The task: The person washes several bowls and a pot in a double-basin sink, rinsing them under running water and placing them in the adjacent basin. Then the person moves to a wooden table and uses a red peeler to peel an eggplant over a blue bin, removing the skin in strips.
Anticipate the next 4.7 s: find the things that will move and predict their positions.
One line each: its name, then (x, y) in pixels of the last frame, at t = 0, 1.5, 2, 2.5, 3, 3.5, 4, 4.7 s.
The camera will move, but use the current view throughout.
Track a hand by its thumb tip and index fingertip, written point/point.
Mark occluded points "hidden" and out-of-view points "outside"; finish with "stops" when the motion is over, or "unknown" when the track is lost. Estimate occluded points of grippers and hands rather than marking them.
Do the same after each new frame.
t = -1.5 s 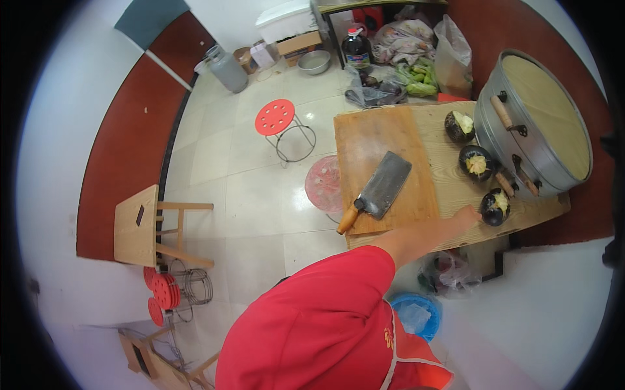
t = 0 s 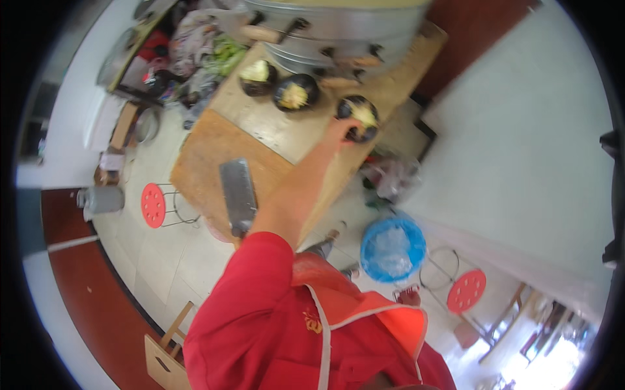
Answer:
round dark purple eggplant: (357, 118) (344, 295) (292, 288) (265, 271) (256, 259) (287, 291) (336, 309) (361, 315)
red plastic peeler: hidden (412, 318) (317, 316) (288, 288) (285, 274) (353, 294) (384, 326) (424, 318)
left hand: (361, 125)/(356, 119) (349, 304)/(336, 270) (304, 300)/(289, 265) (273, 279)/(263, 252) (267, 269)/(254, 242) (296, 292)/(293, 261) (336, 313)/(323, 277) (358, 316)/(353, 282)
right hand: (401, 295)/(403, 294) (391, 315)/(395, 308) (304, 316)/(310, 312) (277, 289)/(276, 280) (268, 271)/(270, 264) (321, 287)/(323, 272) (358, 319)/(378, 304) (410, 315)/(405, 306)

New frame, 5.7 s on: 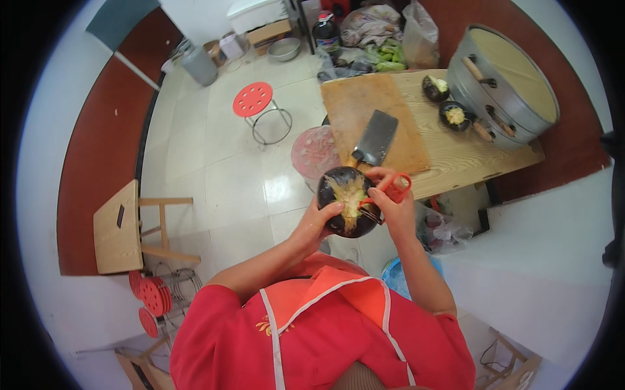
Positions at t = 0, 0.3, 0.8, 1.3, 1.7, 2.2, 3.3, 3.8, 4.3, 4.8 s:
round dark purple eggplant: (349, 201) (290, 191) (189, 163) (146, 159) (133, 152) (127, 109) (136, 65) (142, 57) (152, 43) (154, 42)
red plastic peeler: (394, 190) (314, 162) (207, 119) (213, 94) (169, 88) (176, 69) (176, 48) (173, 36) (169, 40) (164, 45)
left hand: (341, 205)/(342, 190) (278, 195)/(285, 180) (178, 167)/(193, 162) (138, 163)/(148, 159) (125, 156)/(134, 153) (121, 112)/(128, 111) (133, 65)/(138, 66) (138, 57)/(143, 58) (149, 43)/(154, 44) (152, 42)/(156, 43)
right hand: (372, 193)/(375, 191) (298, 170)/(296, 167) (201, 123)/(204, 123) (209, 94)/(210, 96) (167, 92)/(169, 93) (174, 69)/(176, 71) (176, 46)/(176, 47) (174, 34)/(174, 36) (171, 37)/(171, 39) (166, 42)/(167, 45)

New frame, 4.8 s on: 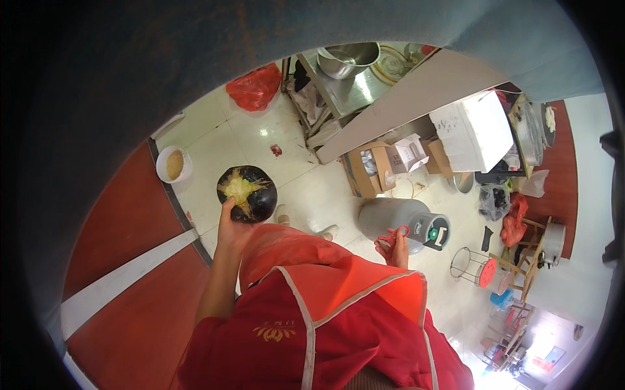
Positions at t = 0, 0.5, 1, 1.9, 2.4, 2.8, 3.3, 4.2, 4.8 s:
round dark purple eggplant: (247, 194) (241, 195) (244, 194) (256, 195) (249, 193) (252, 189) (257, 191) (265, 193) (268, 192)
red plastic peeler: (393, 240) (386, 225) (383, 215) (391, 225) (404, 184) hidden outside (373, 223) (416, 214)
left hand: (231, 199)/(247, 187) (227, 199)/(241, 188) (231, 198)/(242, 189) (242, 200)/(253, 188) (238, 197)/(247, 183) (240, 195)/(250, 180) (244, 195)/(255, 181) (249, 195)/(262, 183) (252, 190)/(272, 181)
right hand: (401, 232)/(390, 232) (387, 221)/(381, 218) (384, 212)/(378, 210) (393, 219)/(388, 217) (409, 181)/(392, 178) unknown

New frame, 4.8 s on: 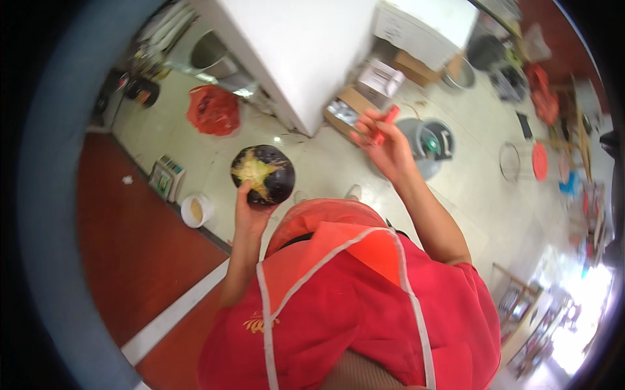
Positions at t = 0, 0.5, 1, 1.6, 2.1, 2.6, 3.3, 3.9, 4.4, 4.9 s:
round dark purple eggplant: (263, 175) (343, 158) (472, 213) (546, 230) (573, 233) (582, 234) (584, 239) (589, 225) (593, 213) (595, 202)
red plastic peeler: (384, 127) (431, 171) (505, 242) (549, 260) (577, 257) (586, 247) (589, 245) (594, 234) (598, 223) (599, 211)
left hand: (248, 180)/(262, 167) (330, 156)/(344, 147) (476, 210)/(470, 196) (546, 238)/(545, 216) (575, 234)/(573, 223) (585, 234)/(582, 228) (588, 235)/(582, 237) (593, 221)/(588, 223) (595, 210)/(591, 211) (598, 200)/(594, 200)
right hand: (380, 125)/(370, 115) (443, 156)/(417, 152) (508, 229)/(499, 224) (551, 246)/(555, 245) (578, 245)/(578, 247) (587, 239)/(586, 240) (590, 239)/(588, 240) (595, 231)/(595, 228) (597, 220)/(598, 218) (597, 208)/(600, 207)

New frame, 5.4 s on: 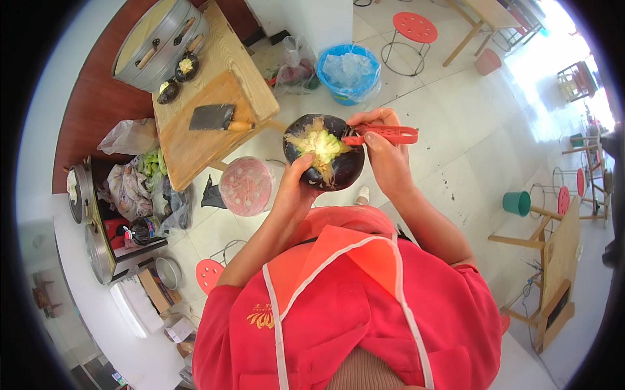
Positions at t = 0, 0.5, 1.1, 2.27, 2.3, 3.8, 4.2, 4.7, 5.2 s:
round dark purple eggplant: (323, 152) (356, 90) (341, 10) outside outside outside outside outside outside
red plastic peeler: (384, 135) (405, 59) outside outside outside outside outside outside outside
left hand: (306, 153)/(319, 143) (344, 84)/(351, 86) (340, 9)/(332, 9) outside outside outside outside outside outside
right hand: (368, 135)/(366, 119) (391, 53)/(388, 51) outside outside outside outside outside outside outside

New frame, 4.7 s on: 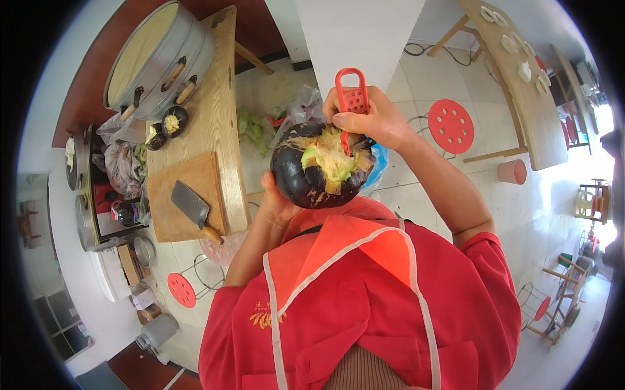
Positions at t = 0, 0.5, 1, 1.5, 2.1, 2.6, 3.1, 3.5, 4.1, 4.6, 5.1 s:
round dark purple eggplant: (321, 165) (332, 161) (347, 147) (330, 153) (337, 166) (343, 181) (342, 161) (334, 145) (336, 170) (347, 170) (337, 166)
red plastic peeler: (352, 101) (356, 101) (384, 83) (377, 98) (366, 97) (344, 103) (371, 86) (388, 95) (366, 110) (367, 99) (369, 105)
left hand: (260, 171)/(308, 146) (266, 130)/(324, 122) (276, 155)/(342, 140) (269, 151)/(325, 131) (286, 152)/(341, 140) (303, 154)/(350, 149) (285, 149)/(339, 139) (269, 157)/(333, 131) (290, 153)/(337, 144) (292, 150)/(344, 146) (294, 146)/(341, 142)
right hand: (338, 119)/(338, 122) (342, 125)/(321, 119) (365, 94)/(349, 103) (350, 108)/(341, 106) (342, 115)/(342, 119) (336, 126)/(338, 132) (354, 98)/(341, 110) (366, 103)/(353, 106) (358, 122)/(337, 124) (356, 110)/(346, 126) (357, 116)/(335, 122)

